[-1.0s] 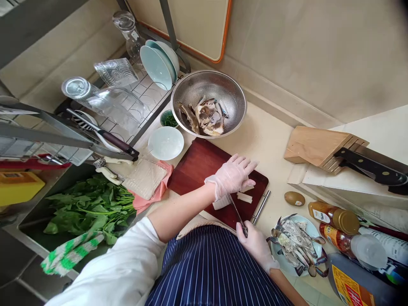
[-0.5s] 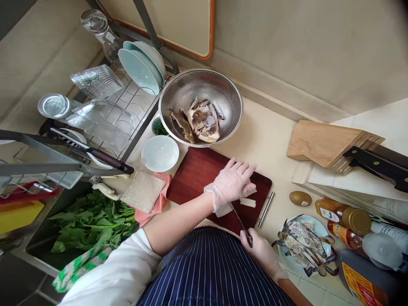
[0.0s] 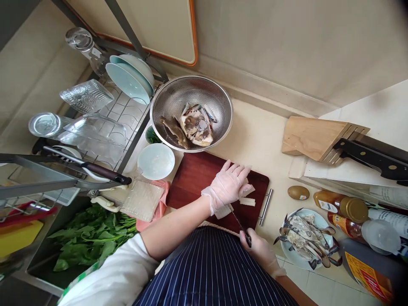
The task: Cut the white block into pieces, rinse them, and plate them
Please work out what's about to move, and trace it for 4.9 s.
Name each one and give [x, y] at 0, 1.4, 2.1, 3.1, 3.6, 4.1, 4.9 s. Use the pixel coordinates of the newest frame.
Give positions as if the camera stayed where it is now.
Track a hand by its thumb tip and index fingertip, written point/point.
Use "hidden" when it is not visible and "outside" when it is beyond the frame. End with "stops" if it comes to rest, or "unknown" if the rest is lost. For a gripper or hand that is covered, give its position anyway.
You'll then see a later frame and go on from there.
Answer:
left hand: [252, 186]/[252, 169] [236, 180]/[241, 173] [231, 179]/[237, 172] [229, 179]/[235, 171] [229, 179]/[236, 170] [233, 182]/[240, 173] [228, 180]/[237, 186]

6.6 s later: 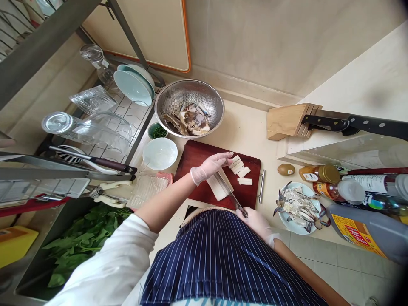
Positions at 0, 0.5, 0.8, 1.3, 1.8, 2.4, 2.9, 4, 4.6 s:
left hand: [231, 159]/[236, 154] [232, 160]/[235, 154] [231, 160]/[237, 158] [222, 158]/[231, 162] [226, 159]/[232, 164] [213, 190]/[212, 193] [216, 186]/[215, 188] stops
right hand: [237, 209]/[240, 218] [237, 210]/[238, 219] [236, 210]/[238, 220] [235, 210]/[237, 221] [234, 210]/[235, 218] [242, 208]/[242, 209] [237, 209]/[237, 212] stops

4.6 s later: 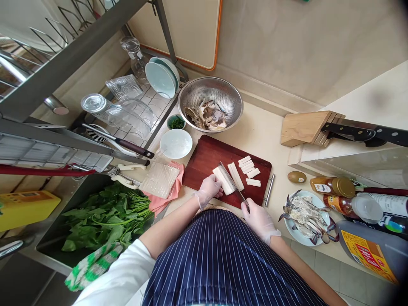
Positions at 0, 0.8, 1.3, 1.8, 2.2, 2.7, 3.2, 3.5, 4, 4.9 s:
steel cleaver with dark handle: [233, 184] [238, 192] [237, 196] [237, 194] [236, 194] [233, 182] stops
white block, sliced into strips: [225, 180] [218, 171] [218, 171] [218, 171] [218, 171] [218, 171] [224, 179] stops
left hand: [224, 182]/[223, 184] [256, 173]/[256, 155] [252, 167]/[253, 152] [251, 164]/[250, 150] [250, 165]/[252, 151] [209, 150]/[207, 140] [212, 182]/[217, 177] [214, 185]/[219, 178] stops

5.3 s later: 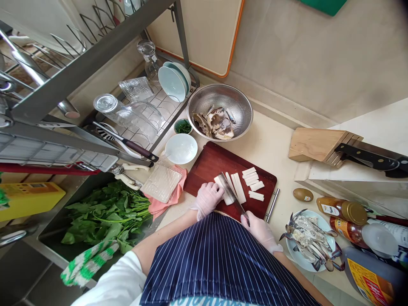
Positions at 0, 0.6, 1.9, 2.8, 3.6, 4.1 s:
steel cleaver with dark handle: [234, 196] [234, 195] [233, 195] [235, 201] [232, 204] [230, 205]
left hand: [219, 194]/[220, 191] [220, 194]/[219, 192] [219, 193]/[220, 192] [230, 183]/[230, 180] [252, 181]/[256, 164] [250, 182]/[253, 166]
right hand: [243, 215]/[244, 221] [243, 215]/[243, 221] [242, 215]/[243, 221] [241, 215]/[240, 221] [237, 218]/[239, 223] [235, 219]/[235, 222]

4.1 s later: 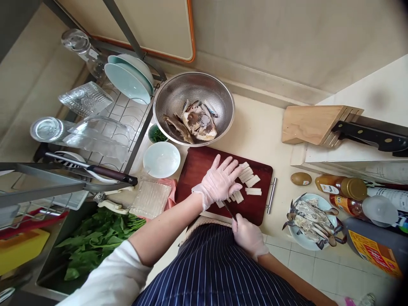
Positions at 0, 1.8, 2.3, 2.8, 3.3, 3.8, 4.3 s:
steel cleaver with dark handle: [228, 207] [226, 206] [226, 206] [226, 206] [224, 203] [290, 239] [256, 219]
left hand: [242, 186]/[243, 166] [221, 183]/[223, 171] [239, 181]/[240, 162] [236, 179]/[238, 162] [219, 168]/[221, 152] [220, 204]/[241, 186] [225, 202]/[216, 185]

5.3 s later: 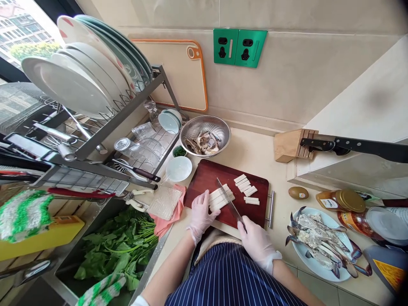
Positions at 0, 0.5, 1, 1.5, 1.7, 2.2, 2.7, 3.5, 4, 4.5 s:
steel cleaver with dark handle: [231, 203] [226, 202] [226, 208] [225, 212] [227, 209] [266, 204] [281, 210] [281, 215] [276, 216] [256, 203]
white block, sliced into strips: [221, 197] [220, 197] [223, 201] [223, 201] [223, 201] [224, 195] [228, 194] [229, 190] [233, 191] [238, 193]
bunch of short white pieces: [246, 188] [246, 188] [246, 188] [246, 188] [246, 188] [246, 188] [246, 188] [246, 188] [243, 192] [239, 198]
left hand: [219, 209]/[209, 191] [217, 209]/[210, 192] [236, 178]/[236, 165] [235, 177]/[235, 165] [233, 175]/[234, 164] [217, 207]/[213, 189] [223, 191]/[222, 185] [232, 192]/[232, 185] unknown
right hand: [241, 222]/[241, 227] [236, 220]/[236, 226] [235, 221]/[234, 225] [235, 224]/[235, 226] [235, 222]/[235, 225] [268, 222]/[267, 230] [284, 228]/[286, 240] [288, 232]/[288, 240] [278, 231]/[279, 240] [265, 221]/[262, 219]

